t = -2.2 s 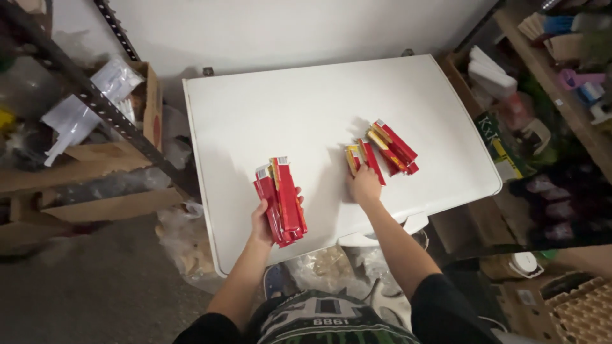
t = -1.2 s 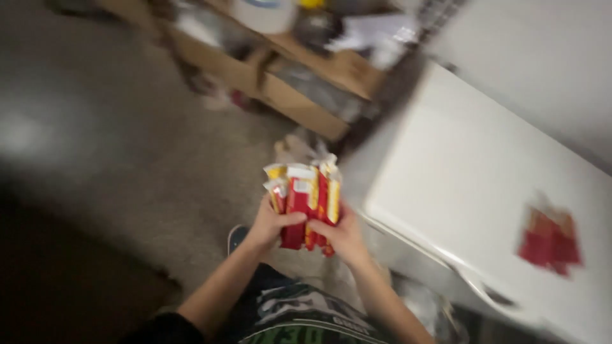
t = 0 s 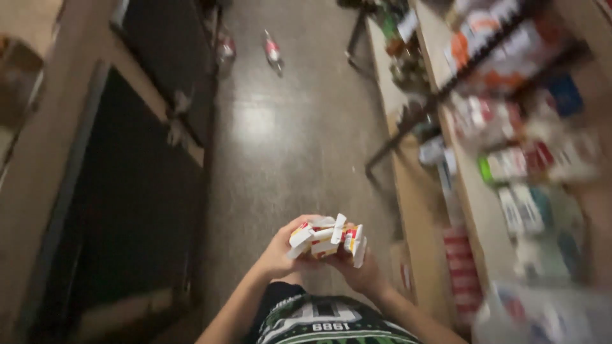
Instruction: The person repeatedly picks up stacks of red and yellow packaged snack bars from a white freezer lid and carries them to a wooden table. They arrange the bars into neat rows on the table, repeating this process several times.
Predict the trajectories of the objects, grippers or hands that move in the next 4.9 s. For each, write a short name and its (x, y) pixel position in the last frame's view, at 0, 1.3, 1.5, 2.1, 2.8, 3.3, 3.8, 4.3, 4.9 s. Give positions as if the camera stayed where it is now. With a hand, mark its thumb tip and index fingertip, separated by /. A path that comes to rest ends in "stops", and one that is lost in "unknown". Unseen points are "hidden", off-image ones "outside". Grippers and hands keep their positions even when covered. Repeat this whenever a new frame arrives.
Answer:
left hand: (324, 264)/(325, 222) outside outside outside outside outside outside outside outside
right hand: (325, 255)/(333, 231) outside outside outside outside outside outside outside outside

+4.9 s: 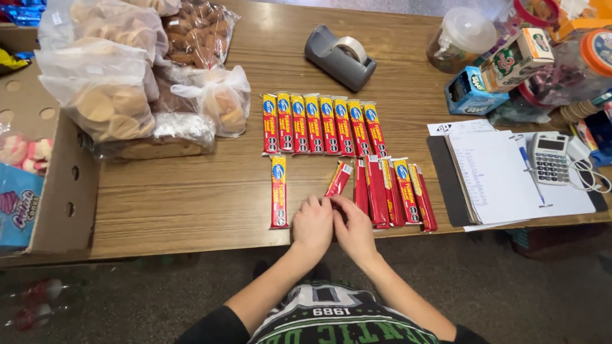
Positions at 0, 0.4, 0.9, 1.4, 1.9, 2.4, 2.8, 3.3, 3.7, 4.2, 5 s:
red and yellow snack bar: (336, 186) (320, 190) (292, 194) (288, 191) stops
red and yellow snack bar: (361, 191) (361, 191) (361, 191) (361, 191) (344, 203) (332, 203) (305, 192) stops
red and yellow snack bar: (377, 192) (377, 192) (377, 192) (377, 192) (377, 192) (377, 192) (377, 192) (379, 187) (344, 197) (323, 192) (320, 191)
red and yellow snack bar: hidden hidden hidden hidden hidden hidden (382, 193) (382, 193) (382, 193) (382, 193) (363, 196)
left hand: (328, 211)/(322, 204) (304, 207)/(296, 196) (281, 215)/(281, 196) (281, 217)/(278, 199) (299, 217)/(297, 201) (279, 209)/(275, 193) (276, 208)/(274, 195) (270, 204)/(270, 194) (269, 204)/(269, 196) (270, 204)/(269, 195) (265, 202)/(265, 194)
right hand: (335, 212)/(329, 198) (325, 214)/(326, 196) (296, 225)/(288, 200) (317, 216)/(319, 192) (345, 213)/(352, 197) (337, 209)/(333, 192) (306, 197)/(303, 179) (378, 194)/(384, 174) (344, 201)/(351, 191) (322, 194)/(325, 185) (370, 205)/(373, 193)

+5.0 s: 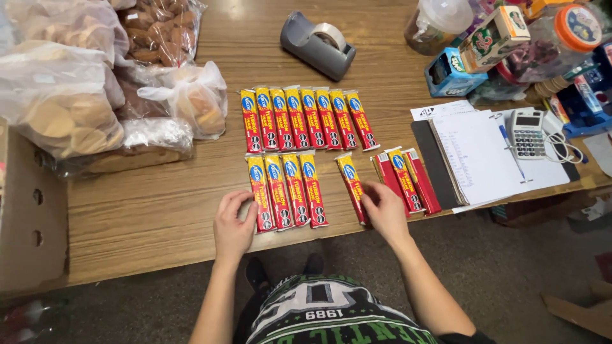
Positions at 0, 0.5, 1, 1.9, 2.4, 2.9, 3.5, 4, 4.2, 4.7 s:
red and yellow snack bar: (354, 188) (326, 188) (326, 188) (326, 188) (326, 188) (326, 188) (326, 188) (326, 188) (326, 188) hidden
red and yellow snack bar: (388, 178) (388, 178) (371, 192) (343, 188) (343, 188) (343, 188) (343, 188) (343, 188) (343, 188) hidden
red and yellow snack bar: (404, 180) (404, 180) (404, 180) (403, 174) (392, 179) (362, 186) (358, 187) (358, 187) (358, 187) hidden
red and yellow snack bar: (423, 181) (423, 181) (423, 181) (423, 181) (423, 181) (423, 181) (418, 183) (380, 189) (375, 187) hidden
left hand: (254, 203)/(253, 195) (255, 204)/(253, 195) (256, 205)/(254, 195) (256, 206)/(253, 195) (255, 205)/(253, 194) (254, 204)/(252, 193) (252, 202)/(249, 194) (244, 227)/(243, 222) (249, 262)/(249, 253) outside
right hand: (361, 196)/(363, 183) (364, 185)/(366, 176) (379, 191)/(376, 186) (397, 183)/(407, 171) (390, 191)/(397, 181) (364, 192)/(367, 180) (420, 185)/(426, 178) (386, 189)/(383, 183) (380, 185)/(379, 179) outside

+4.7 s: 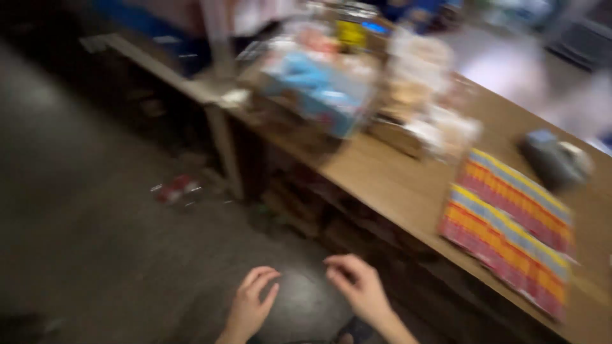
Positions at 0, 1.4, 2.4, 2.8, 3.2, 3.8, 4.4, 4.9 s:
left hand: (276, 285)/(279, 276) outside outside outside outside outside outside outside

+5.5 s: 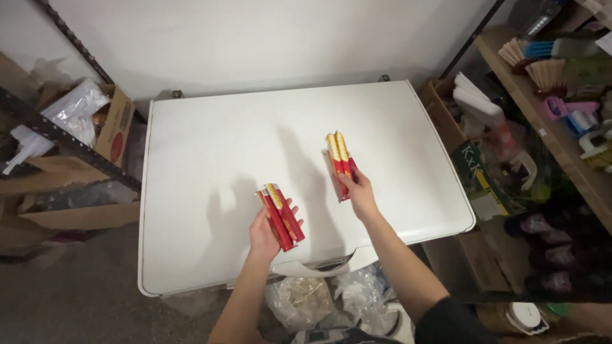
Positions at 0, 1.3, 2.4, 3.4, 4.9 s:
red and yellow snack bar: (336, 164) (272, 251) hidden outside hidden
red and yellow snack bar: (345, 161) (274, 238) outside hidden hidden
red and yellow snack bar: (286, 213) (211, 296) outside outside hidden
left hand: (268, 204)/(277, 197) (189, 287)/(214, 275) outside outside unknown
right hand: (337, 175)/(345, 165) (287, 237)/(264, 233) outside outside unknown

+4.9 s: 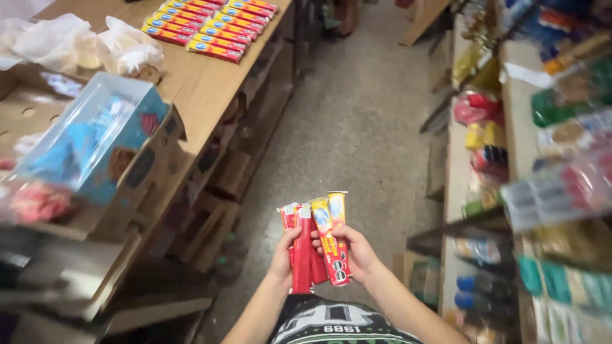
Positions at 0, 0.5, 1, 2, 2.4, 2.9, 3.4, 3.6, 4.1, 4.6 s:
red and yellow snack bar: (330, 243) (288, 77) outside outside stops
red and yellow snack bar: (339, 229) (288, 50) outside outside outside outside outside outside outside hidden
red and yellow snack bar: (303, 248) (261, 76) (231, 25) outside outside outside outside outside outside outside
left hand: (301, 227)/(313, 236) (262, 66)/(266, 68) (220, 21)/(227, 23) outside outside outside outside outside outside outside
right hand: (330, 233)/(314, 230) (285, 76)/(282, 78) outside outside outside outside outside outside outside outside

